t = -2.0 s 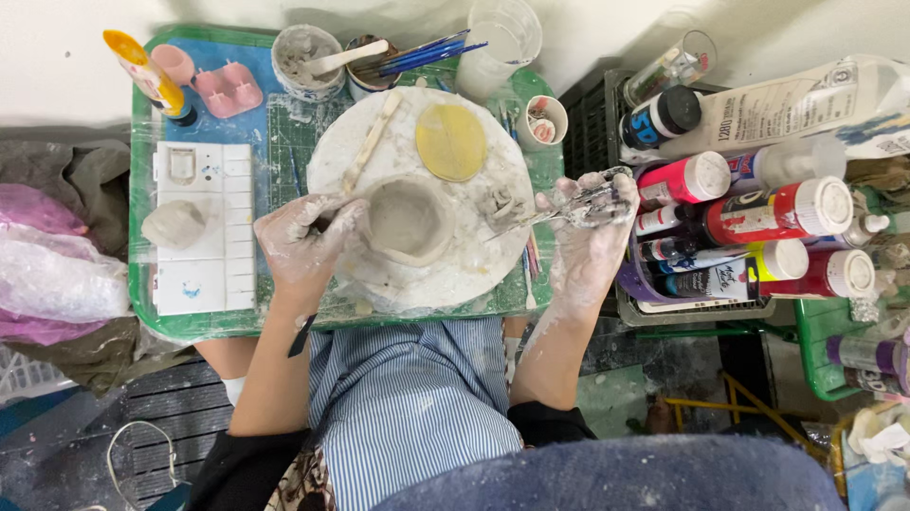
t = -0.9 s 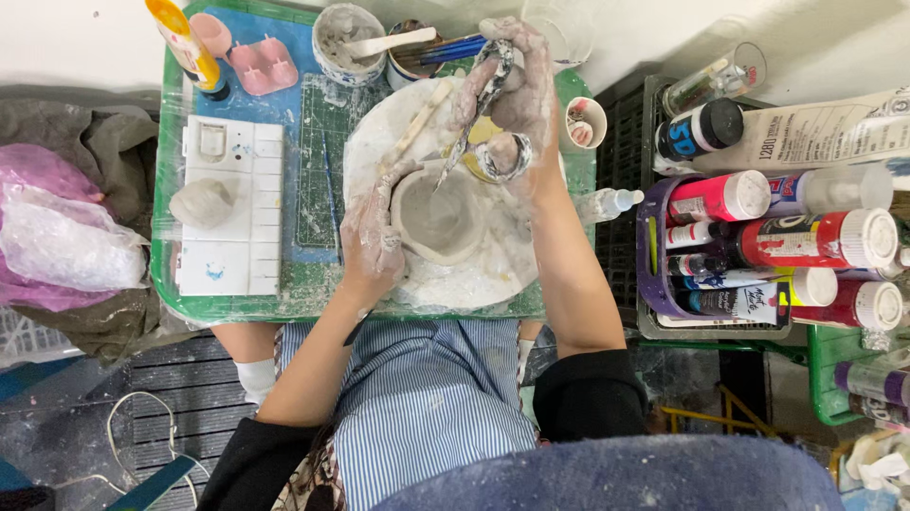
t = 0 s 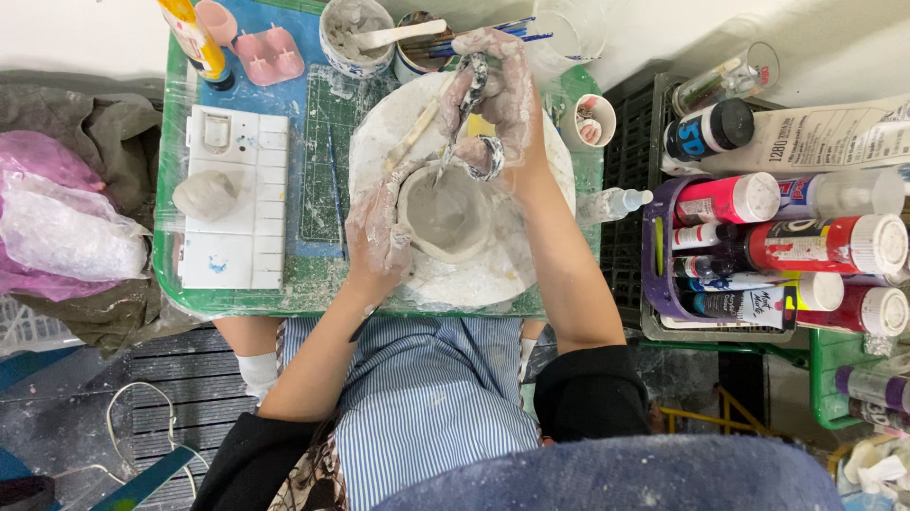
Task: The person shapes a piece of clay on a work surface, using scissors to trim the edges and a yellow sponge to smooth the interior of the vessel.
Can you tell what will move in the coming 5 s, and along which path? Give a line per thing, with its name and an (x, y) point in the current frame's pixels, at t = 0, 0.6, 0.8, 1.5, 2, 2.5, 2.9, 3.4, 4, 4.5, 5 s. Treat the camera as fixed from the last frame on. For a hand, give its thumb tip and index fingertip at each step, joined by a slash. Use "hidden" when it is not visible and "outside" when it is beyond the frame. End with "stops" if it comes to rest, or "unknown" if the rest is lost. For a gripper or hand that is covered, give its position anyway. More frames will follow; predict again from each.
clay-covered metal scissors: hidden hidden hidden (471, 116) (444, 98) (367, 102) (353, 116) (361, 122) (486, 50) (656, 205) (739, 177)
gray clay bowl: (445, 210) (444, 211) (444, 209) (442, 210) (446, 211) (441, 211) (444, 214) (443, 215) (442, 214) (466, 231) (451, 220)
left hand: (403, 229)/(389, 193) (406, 226)/(391, 187) (405, 225)/(388, 184) (406, 221)/(392, 180) (405, 227)/(391, 182) (407, 220)/(384, 171) (407, 231)/(390, 194) (404, 228)/(385, 190) (404, 224)/(390, 184) (484, 222)/(478, 179) (423, 151)/(421, 126)
right hand: (458, 154)/(472, 44) (508, 134)/(523, 51) (513, 126)/(529, 47) (487, 116)/(515, 61) (490, 125)/(483, 29) (392, 135)/(368, 33) (388, 159)/(338, 89) (365, 154)/(328, 108) outside (674, 115)/(629, 99) (654, 92)/(651, 74)

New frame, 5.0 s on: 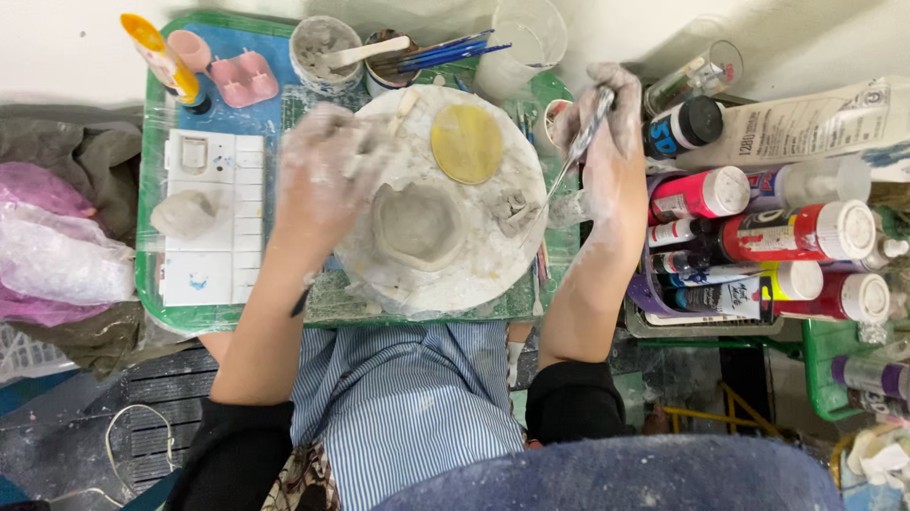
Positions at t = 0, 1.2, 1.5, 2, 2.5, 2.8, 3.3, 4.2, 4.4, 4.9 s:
clay-covered metal scissors: (577, 145) (480, 206) (449, 224) stops
gray clay bowl: (418, 224) (428, 221) (428, 225) (416, 220) (408, 203) (403, 194) (401, 173) (402, 157) (403, 155) (409, 148)
left hand: (387, 160)/(384, 138) (390, 220)/(379, 187) (396, 212)/(386, 192) (392, 204)/(373, 178) (395, 165)/(383, 145) (395, 156)/(392, 139) (400, 147)/(406, 123) (417, 149)/(430, 102) (388, 204)/(365, 83) (440, 203)/(364, 97)
right hand: (597, 95)/(597, 79) (476, 190)/(507, 161) (482, 188)/(483, 181) (461, 158)/(474, 152) (421, 177)/(447, 166) (426, 171)/(441, 154) (434, 156)/(453, 132) (435, 145)/(447, 133) (424, 144)/(447, 100) (422, 134)/(427, 110)

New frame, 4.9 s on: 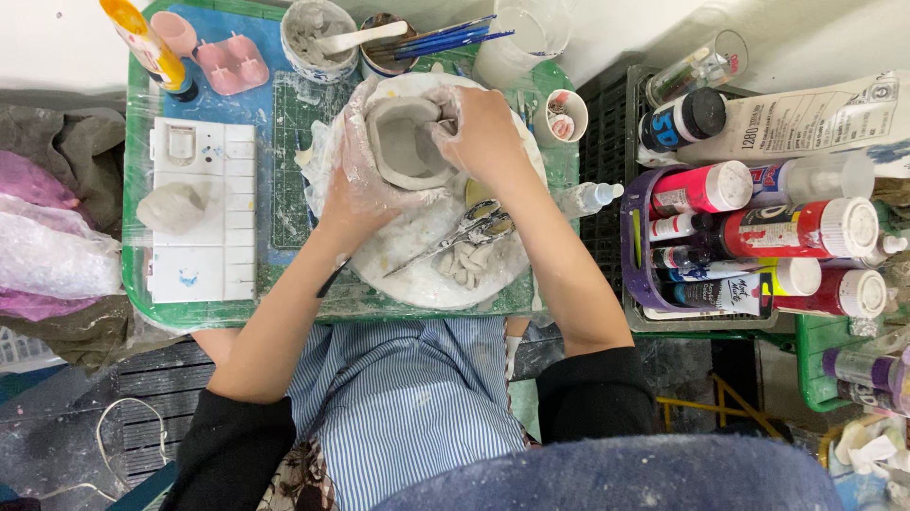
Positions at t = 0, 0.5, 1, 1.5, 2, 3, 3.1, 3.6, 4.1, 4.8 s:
gray clay bowl: (411, 141) (408, 138) (403, 182) (405, 200) (403, 191) (403, 177) (403, 177) (409, 200) (412, 193) (412, 203)
left hand: (443, 198)/(363, 84) (445, 191)/(352, 67) (433, 245)/(353, 143) (385, 170)/(378, 151) (392, 156)/(375, 131) (346, 121)/(388, 112) (350, 148)/(378, 121) (364, 186)/(372, 153) (375, 192)/(380, 155) (359, 197)/(365, 173)
right hand: (424, 125)/(430, 98) (448, 145)/(464, 138) (427, 151)/(440, 134) (419, 163)/(428, 140) (422, 157)/(428, 132) (507, 196)/(503, 176) (506, 190)/(508, 168) (412, 170)/(368, 93) (422, 172)/(404, 94) (408, 172)/(399, 120)

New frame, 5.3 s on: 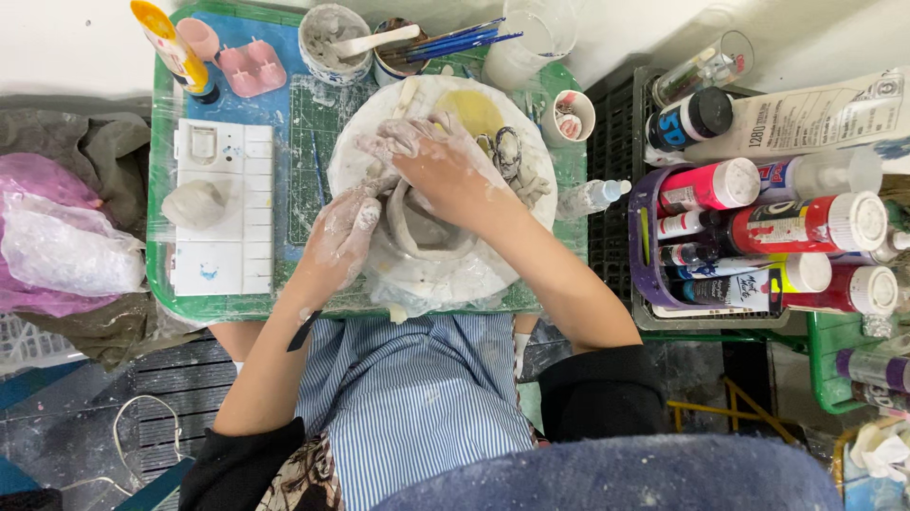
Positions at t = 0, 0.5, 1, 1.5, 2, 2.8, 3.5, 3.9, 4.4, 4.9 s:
gray clay bowl: (431, 216) (435, 217) (433, 211) (438, 223) (504, 225) (519, 209) stops
round white turntable: (442, 192) (442, 192) (442, 192) (453, 200) (454, 204) (467, 209) stops
left hand: (372, 208)/(382, 185) (407, 203)/(399, 168) (414, 180)/(406, 165) (370, 221)/(379, 200) (455, 277)/(465, 237) (473, 228)/(483, 222) (485, 206)/(484, 209) (484, 201)/(483, 199) (478, 208)/(485, 197) (477, 234)/(494, 207)
right hand: (411, 182)/(360, 138) (432, 191)/(436, 159) (434, 176)/(442, 155) (526, 227)/(546, 198) (556, 249)/(558, 228) (507, 264)/(515, 242) (500, 266)/(510, 246) (495, 266)/(506, 247) (493, 254)/(519, 225) (490, 261)/(517, 223)

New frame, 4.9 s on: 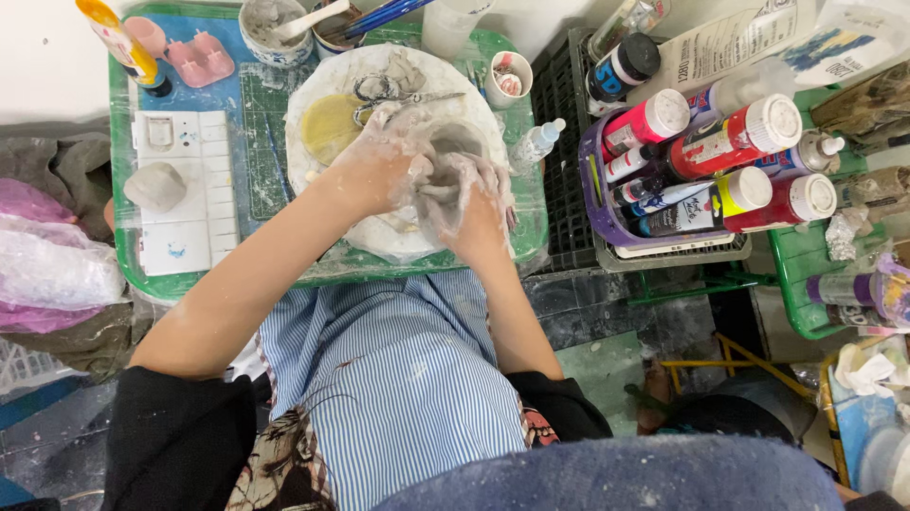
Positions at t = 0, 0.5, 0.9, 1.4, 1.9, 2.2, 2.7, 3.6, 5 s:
gray clay bowl: (455, 159) (452, 158) (448, 156) (451, 160) (449, 151) (448, 148) (449, 148) (446, 124) (444, 128)
left hand: (416, 185)/(429, 157) (413, 188)/(421, 171) (415, 171)/(423, 160) (407, 192)/(419, 154) (424, 186)/(436, 153) (421, 161)/(440, 119) (428, 174)/(438, 150) (412, 205)/(399, 152) (402, 214)/(381, 160)
right hand: (427, 205)/(445, 162) (417, 201)/(442, 156) (419, 196)/(445, 153) (418, 196)/(434, 136) (424, 197)/(427, 132) (417, 191)/(433, 136) (420, 197)/(428, 144) (440, 178)/(434, 104) (441, 187)/(432, 123)

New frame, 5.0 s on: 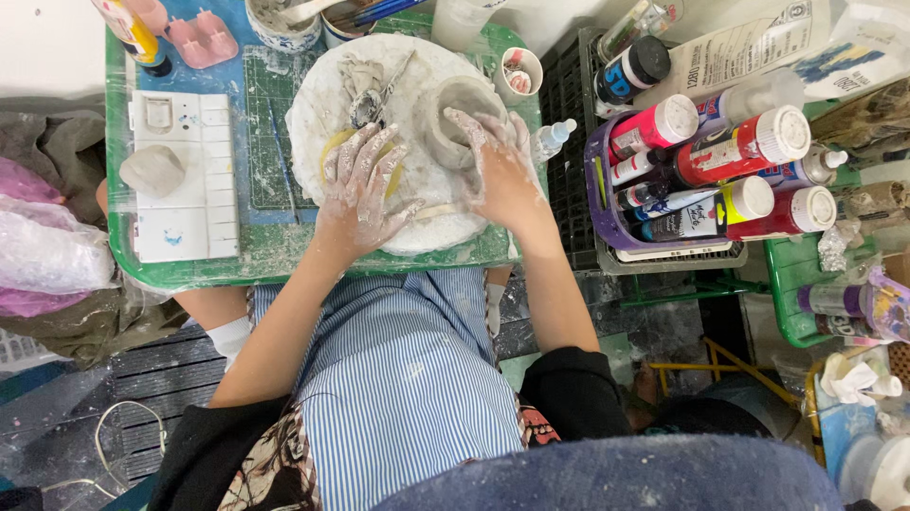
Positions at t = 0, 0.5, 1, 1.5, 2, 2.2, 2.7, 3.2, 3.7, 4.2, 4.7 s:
small clear spray bottle: (552, 139) (552, 139) (552, 139) (552, 139) (552, 139) (552, 139) (552, 139) (552, 139) (552, 139) (552, 139) (565, 174)
left hand: (416, 206)/(399, 150) (414, 204)/(400, 150) (416, 207)/(400, 149) (415, 205)/(398, 149) (416, 207)/(398, 150) (415, 208)/(399, 149) (415, 208)/(400, 150) (416, 206)/(400, 152) (416, 207)/(407, 155) (462, 170)/(466, 151) (469, 165)/(477, 147)
right hand: (457, 181)/(453, 115) (460, 172)/(454, 118) (452, 184)/(456, 119) (454, 180)/(452, 124) (458, 172)/(454, 121) (446, 170)/(453, 117) (447, 167)/(447, 111) (454, 172)/(448, 118) (466, 166)/(470, 115) (551, 136)/(606, 113) (535, 178)/(601, 155)

